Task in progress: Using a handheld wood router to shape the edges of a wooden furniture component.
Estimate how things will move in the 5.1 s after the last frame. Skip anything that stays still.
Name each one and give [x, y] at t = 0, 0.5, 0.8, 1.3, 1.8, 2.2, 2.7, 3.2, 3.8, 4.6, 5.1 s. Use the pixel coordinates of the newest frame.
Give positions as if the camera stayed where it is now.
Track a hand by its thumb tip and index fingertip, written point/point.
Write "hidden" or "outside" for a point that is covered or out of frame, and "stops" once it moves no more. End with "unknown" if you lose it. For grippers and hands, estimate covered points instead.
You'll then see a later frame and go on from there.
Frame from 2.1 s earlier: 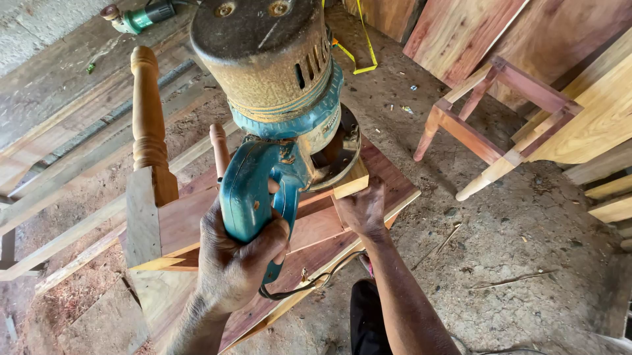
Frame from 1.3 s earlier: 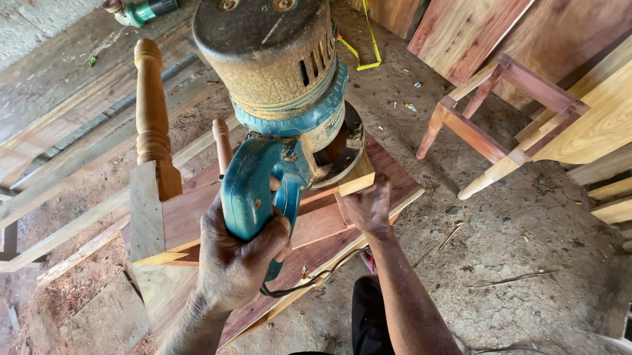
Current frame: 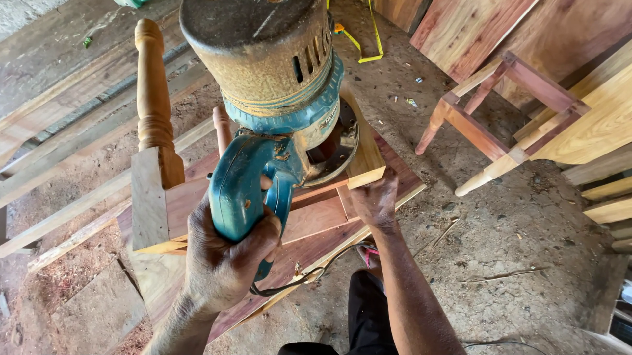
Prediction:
teal handheld wood router: [276, 118] [270, 122] [263, 125] [256, 128] [241, 131] [230, 136] [218, 138] [218, 144] [213, 152] [198, 152] [202, 152]
wooden table frame with pale turned legs: [259, 189] [262, 190] [263, 190] [268, 189] [274, 184] [278, 180] [281, 174] [303, 171] stops
left hand: [273, 221]/[267, 183] [267, 225]/[263, 187] [261, 229]/[253, 188] [252, 233]/[246, 195] [240, 234]/[231, 196] [227, 237]/[221, 201] [216, 244]/[208, 204] [216, 248]/[209, 216] [207, 259]/[204, 223] [199, 259]/[191, 223] [204, 261]/[193, 219]
right hand: [356, 174]/[362, 168] [356, 176]/[362, 167] [355, 176]/[360, 165] [356, 173]/[363, 159] [364, 169]/[373, 149] [372, 166]/[377, 155] [374, 162]/[383, 158] [378, 167]/[403, 148] [378, 176]/[441, 136] [418, 146]/[416, 138] [362, 163]/[354, 129]

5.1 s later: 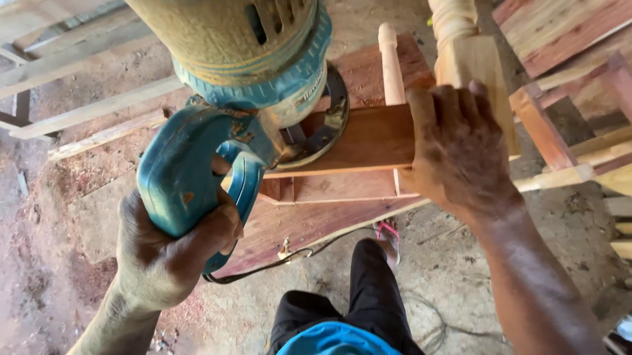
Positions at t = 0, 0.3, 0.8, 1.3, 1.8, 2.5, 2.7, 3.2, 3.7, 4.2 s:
teal handheld wood router: [245, 93] [239, 88] [220, 86] [206, 87] [207, 89] [188, 89] [186, 88] [187, 107] [189, 103] [207, 85]
left hand: [227, 219]/[222, 169] [218, 212]/[214, 156] [202, 217]/[188, 169] [196, 218]/[181, 172] [197, 222]/[179, 180] [184, 222]/[171, 173] [182, 222]/[171, 174] [174, 212]/[162, 170] [182, 198]/[175, 149] [189, 194]/[184, 141]
right hand: [416, 144]/[420, 102] [424, 136]/[425, 98] [404, 145]/[411, 98] [424, 140]/[419, 94] [423, 150]/[420, 93] [427, 152]/[419, 84] [431, 149]/[421, 84] [425, 153]/[427, 96] [418, 155]/[421, 101] [403, 170]/[416, 98]

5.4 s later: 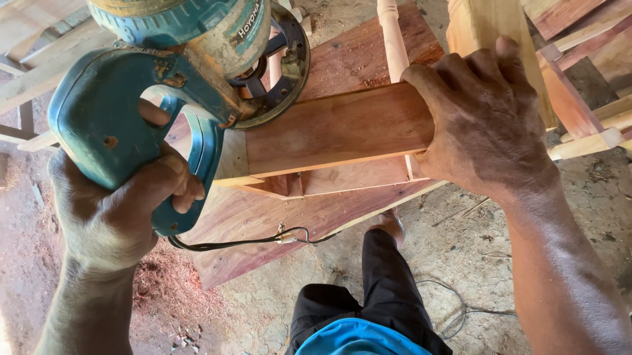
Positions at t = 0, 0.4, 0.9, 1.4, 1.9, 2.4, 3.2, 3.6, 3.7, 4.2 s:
teal handheld wood router: [173, 35] [176, 31] [178, 28] [178, 26] [175, 22] [181, 12] [167, 19] [66, 81] [83, 94] [105, 127]
wooden table frame with pale turned legs: [351, 126] [352, 129] [356, 130] [357, 134] [356, 137] [357, 140] [369, 125] [372, 116] [369, 112] [395, 104]
left hand: [164, 169]/[153, 119] [165, 168]/[156, 124] [169, 161]/[161, 116] [170, 157]/[161, 110] [166, 156]/[158, 105] [168, 152]/[162, 97] [159, 190]/[149, 120] [107, 247]/[57, 163] [126, 253]/[89, 181] [153, 244]/[135, 199]
right hand: [424, 154]/[413, 80] [427, 147]/[416, 80] [427, 147]/[417, 77] [433, 153]/[418, 80] [433, 156]/[418, 82] [439, 150]/[421, 83] [435, 143]/[434, 75] [426, 142]/[430, 72] [436, 125]/[432, 76] [449, 122]/[448, 61]

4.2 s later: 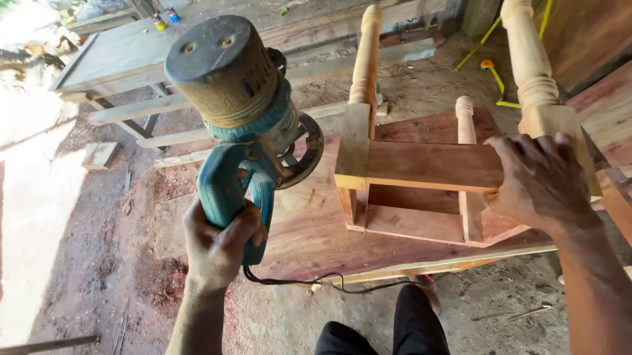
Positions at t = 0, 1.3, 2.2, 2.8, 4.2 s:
teal handheld wood router: [247, 128] [285, 139] [286, 158] stops
wooden table frame with pale turned legs: [444, 166] [436, 159] [431, 161] [440, 165] [437, 164]
left hand: [247, 213]/[244, 180] [271, 230]/[263, 180] [271, 250]/[268, 203] [277, 251]/[273, 210] [275, 251]/[273, 206]
right hand: [489, 192]/[497, 142] [456, 196]/[467, 132] [468, 198]/[475, 136] stops

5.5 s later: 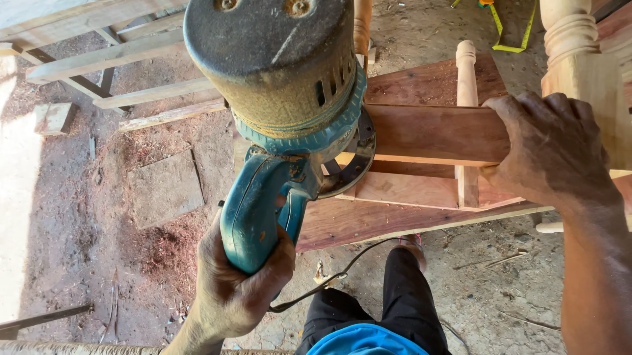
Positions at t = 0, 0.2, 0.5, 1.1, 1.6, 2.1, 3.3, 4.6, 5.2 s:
teal handheld wood router: [293, 140] [293, 136] [292, 129] [292, 118] [293, 108] [292, 102] [290, 82] [279, 100] [286, 64]
wooden table frame with pale turned legs: [454, 135] [451, 134] [450, 135] [450, 134] [450, 135] [448, 135] [445, 134] [442, 142] [442, 145]
left hand: [283, 251]/[276, 197] [285, 249]/[277, 196] [283, 237]/[273, 180] [279, 230]/[275, 175] [276, 221]/[275, 165] [279, 213]/[275, 163] [273, 193]/[272, 148] [262, 180]/[268, 129] [270, 168]/[270, 121]
right hand: [485, 180]/[500, 108] [487, 173]/[497, 107] [484, 174]/[497, 107] [487, 175]/[494, 108] [488, 174]/[497, 111] [482, 179]/[494, 110] [485, 179]/[491, 113] [487, 185]/[491, 117] [487, 192]/[491, 121]

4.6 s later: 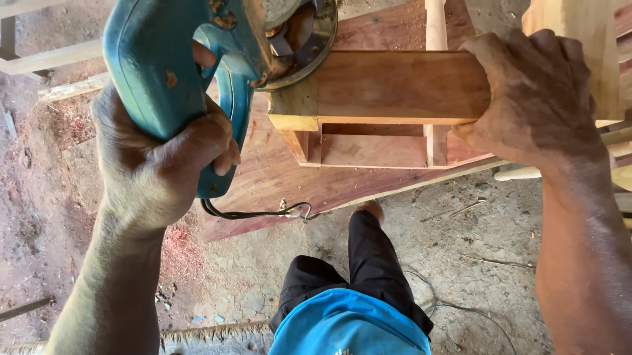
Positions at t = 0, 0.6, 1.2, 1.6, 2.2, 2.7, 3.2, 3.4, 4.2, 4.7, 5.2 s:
teal handheld wood router: [217, 15] outside outside outside outside outside outside outside outside outside [251, 2]
wooden table frame with pale turned legs: [423, 87] [422, 90] [424, 94] [424, 95] [423, 101] [425, 103] [425, 103] [425, 101] [426, 95] stops
left hand: [208, 129]/[209, 59] [219, 115]/[212, 50] [227, 104]/[221, 38] [229, 98]/[224, 34] [230, 92]/[226, 31] [235, 99]/[230, 41] [239, 109]/[235, 51] [240, 116]/[236, 57] [248, 138]/[237, 76] [248, 141]/[238, 78] [248, 147]/[241, 90]
right hand: [469, 132]/[477, 52] [469, 140]/[476, 57] [473, 136]/[478, 57] [470, 142]/[478, 57] [473, 149]/[472, 59] [472, 142]/[479, 59] [472, 142]/[480, 59] [476, 141]/[479, 60] [481, 133]/[480, 52] [477, 130]/[481, 52] [472, 126]/[482, 51]

